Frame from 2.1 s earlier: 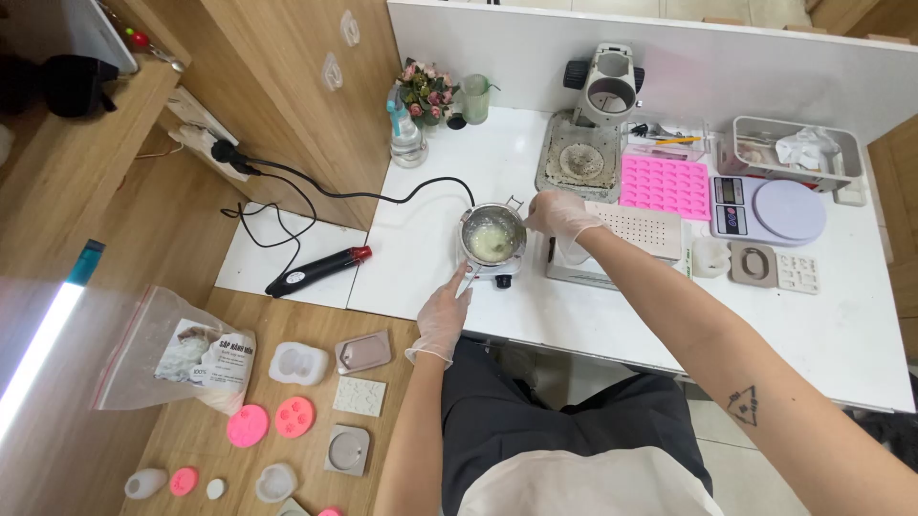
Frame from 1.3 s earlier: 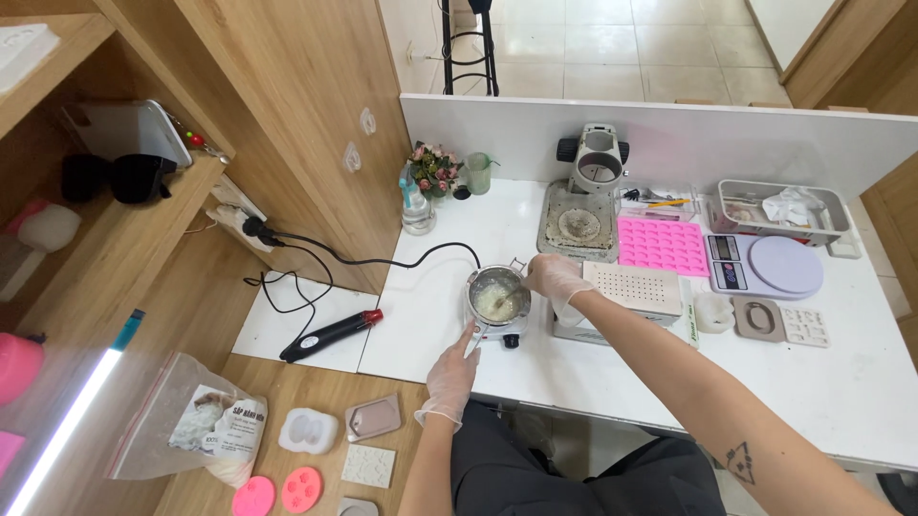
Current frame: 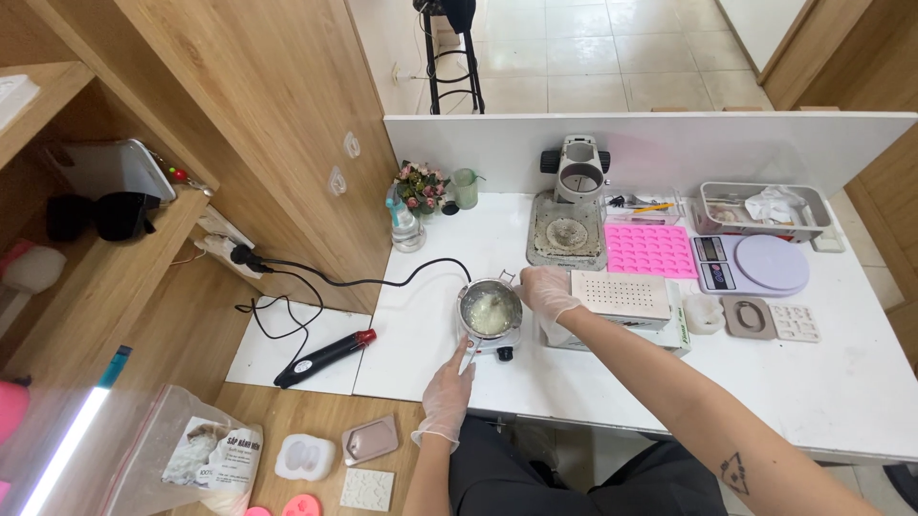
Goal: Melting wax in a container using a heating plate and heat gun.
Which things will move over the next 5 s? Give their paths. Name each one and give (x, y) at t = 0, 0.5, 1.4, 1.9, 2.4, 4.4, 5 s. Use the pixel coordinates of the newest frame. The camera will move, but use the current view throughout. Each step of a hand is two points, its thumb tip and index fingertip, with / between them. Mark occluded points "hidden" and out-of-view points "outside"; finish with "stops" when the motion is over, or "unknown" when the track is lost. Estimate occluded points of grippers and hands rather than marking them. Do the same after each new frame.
thin golden stirring spoon: (506, 292) (507, 300) (506, 313) (511, 306) (507, 305) (511, 312) (511, 312)
left hand: (472, 369)/(464, 337) (472, 367)/(465, 336) (471, 368)/(464, 338) (473, 366)/(467, 336) (473, 366)/(468, 337) (317, 351)/(334, 362) unknown
right hand: (516, 289)/(531, 287) (520, 291)/(525, 291) (524, 305)/(522, 304) stops

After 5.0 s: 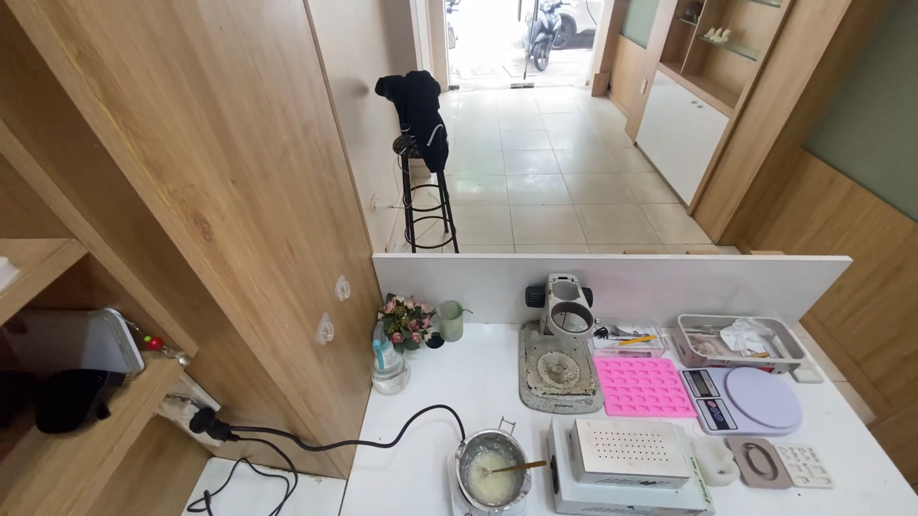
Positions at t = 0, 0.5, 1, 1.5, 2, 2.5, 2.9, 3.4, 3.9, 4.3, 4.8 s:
black heat gun with red nozzle: hidden hidden outside outside outside outside outside outside outside (549, 445) (540, 379)

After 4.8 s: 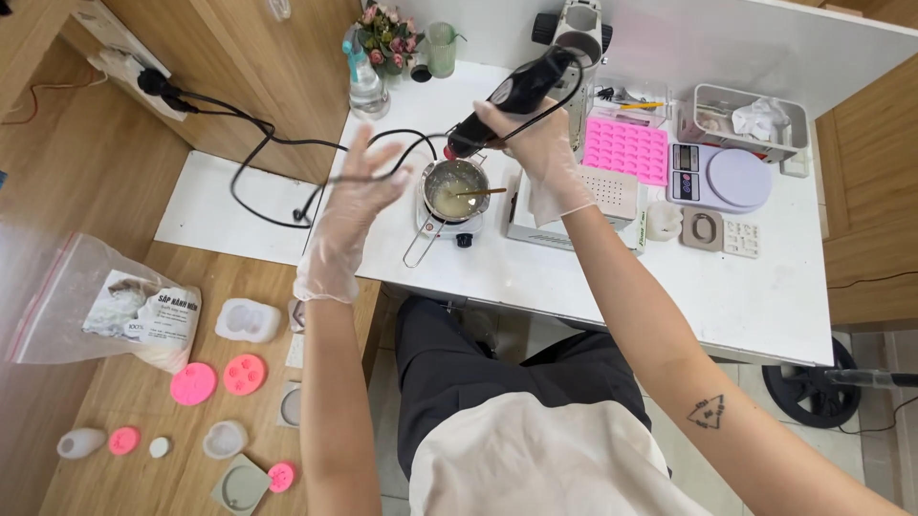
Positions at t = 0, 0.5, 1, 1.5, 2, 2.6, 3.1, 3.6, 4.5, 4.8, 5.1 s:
black heat gun with red nozzle: (508, 103) (498, 155) (477, 128) (446, 120) (419, 110) (411, 113) (381, 100) (373, 107) (381, 112) stops
left hand: (407, 174)/(370, 129) (384, 147)/(394, 134) (325, 130)/(362, 142) (298, 141)/(342, 150) (287, 170)/(316, 167) (279, 196)/(300, 185) (271, 196)/(294, 184) (283, 208)/(296, 194) stops
right hand: (471, 105)/(491, 115) (476, 151)/(494, 154) (455, 132)/(468, 132) (422, 134)/(437, 131) (400, 132)/(416, 126) (395, 134)/(409, 125) (369, 121)/(385, 114) (362, 130)/(379, 121) (369, 131)/(380, 116) (369, 136)/(385, 126) (369, 135)/(386, 128)

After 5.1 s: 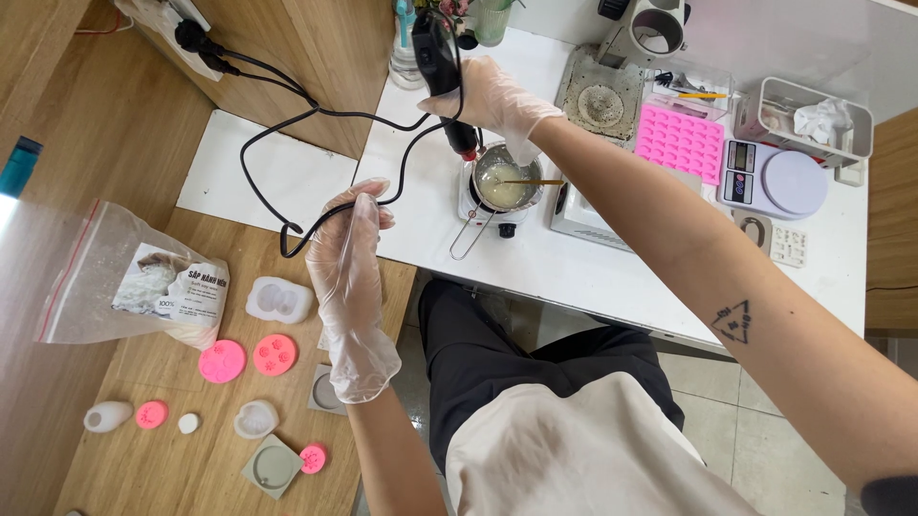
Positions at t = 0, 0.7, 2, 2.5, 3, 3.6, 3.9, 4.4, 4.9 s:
black heat gun with red nozzle: (446, 83) (524, 108) (471, 92) (452, 102) (438, 124) (445, 160) (457, 167) (467, 170) (469, 169)
left hand: (368, 205)/(380, 189) (420, 218)/(437, 208) (503, 127)/(482, 107) (490, 130)/(460, 108) (480, 142)/(447, 126) (489, 171)/(453, 147) (499, 180)/(466, 156) (505, 186)/(475, 161) (507, 185)/(478, 165)
right hand: (429, 107)/(446, 98) (495, 126)/(509, 123) (586, 199)/(586, 184) (556, 218)/(553, 216) (492, 231)/(468, 231) (518, 221)/(511, 247) (517, 222)/(510, 246) (524, 220)/(514, 246) (527, 223)/(517, 245)

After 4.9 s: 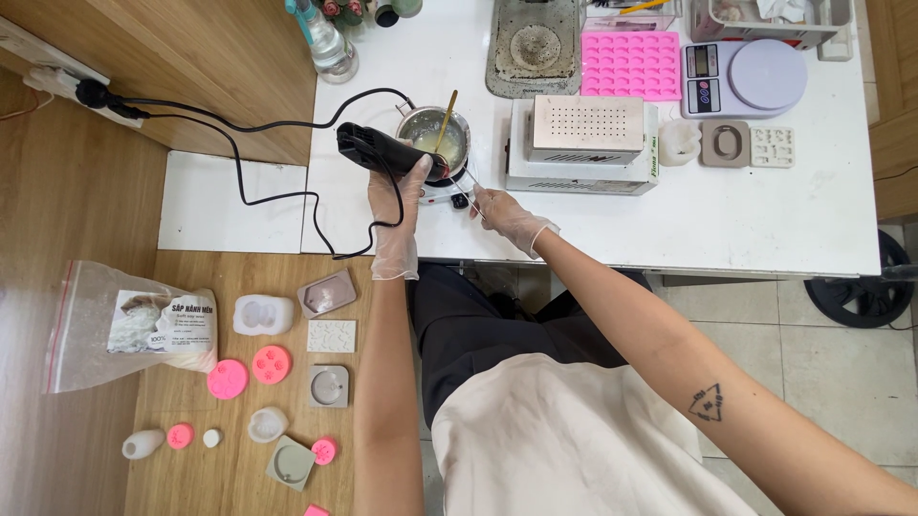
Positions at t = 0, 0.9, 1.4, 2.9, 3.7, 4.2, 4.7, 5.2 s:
black heat gun with red nozzle: (390, 152) (410, 131) (407, 130) (414, 98) (507, 49) (523, 57) (495, 43) (331, 62)
left hand: (431, 159)/(400, 145) (454, 139)/(419, 124) (452, 138)/(415, 121) (458, 106)/(419, 92) (501, 92)/(490, 68) (511, 98)/(498, 75) (497, 90)/(485, 53) (369, 79)/(349, 67)

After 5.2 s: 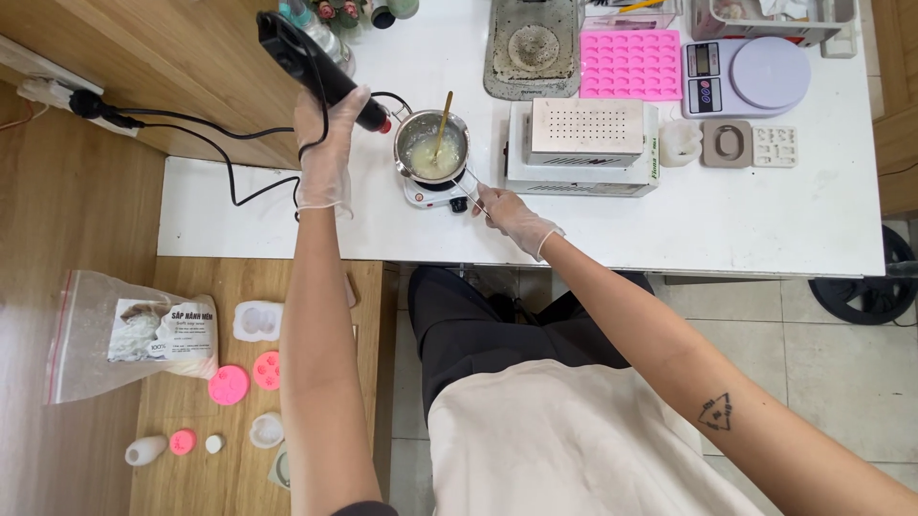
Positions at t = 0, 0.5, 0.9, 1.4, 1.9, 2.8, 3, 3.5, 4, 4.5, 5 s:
black heat gun with red nozzle: (324, 75) (328, 105) (330, 107) (329, 107) (330, 112) (349, 71) (363, 64) (381, 57) (388, 53) (383, 55) (438, 117)
left hand: (363, 91)/(343, 78) (375, 120)/(342, 111) (375, 116)/(342, 107) (374, 115)/(341, 108) (375, 122)/(340, 115) (388, 84)/(361, 67) (400, 79)/(375, 65) (418, 70)/(398, 59) (426, 70)/(403, 55) (421, 72)/(397, 57) (442, 144)/(421, 95)
right hand: (482, 183)/(474, 218) (483, 183)/(477, 211) (482, 182)/(475, 211) (483, 185)/(477, 211) (483, 184)/(477, 211) (483, 185)/(474, 220) (483, 186)/(474, 221) (480, 187)/(473, 220) (480, 187)/(474, 219) (479, 184)/(470, 216) (475, 186)/(505, 166)

